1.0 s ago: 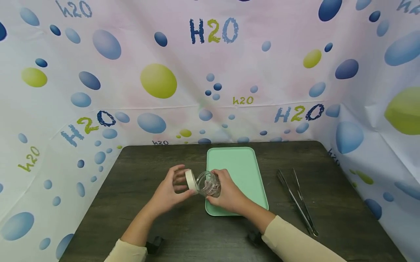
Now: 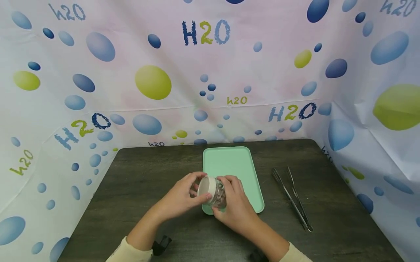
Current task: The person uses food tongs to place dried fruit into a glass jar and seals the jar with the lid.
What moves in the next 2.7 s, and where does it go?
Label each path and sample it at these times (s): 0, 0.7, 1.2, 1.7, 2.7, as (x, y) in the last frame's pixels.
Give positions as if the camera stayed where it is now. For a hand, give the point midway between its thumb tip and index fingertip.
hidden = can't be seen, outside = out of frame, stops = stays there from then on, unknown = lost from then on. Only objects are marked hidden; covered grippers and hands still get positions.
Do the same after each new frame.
glass jar with dried fruit: (218, 194) (221, 204) (222, 204) (225, 207) (231, 209)
white jar lid: (207, 189) (209, 201) (211, 201) (213, 203) (218, 206)
left hand: (209, 185) (211, 204) (211, 191) (218, 203) (221, 211)
right hand: (214, 195) (214, 203) (217, 204) (218, 206) (222, 207)

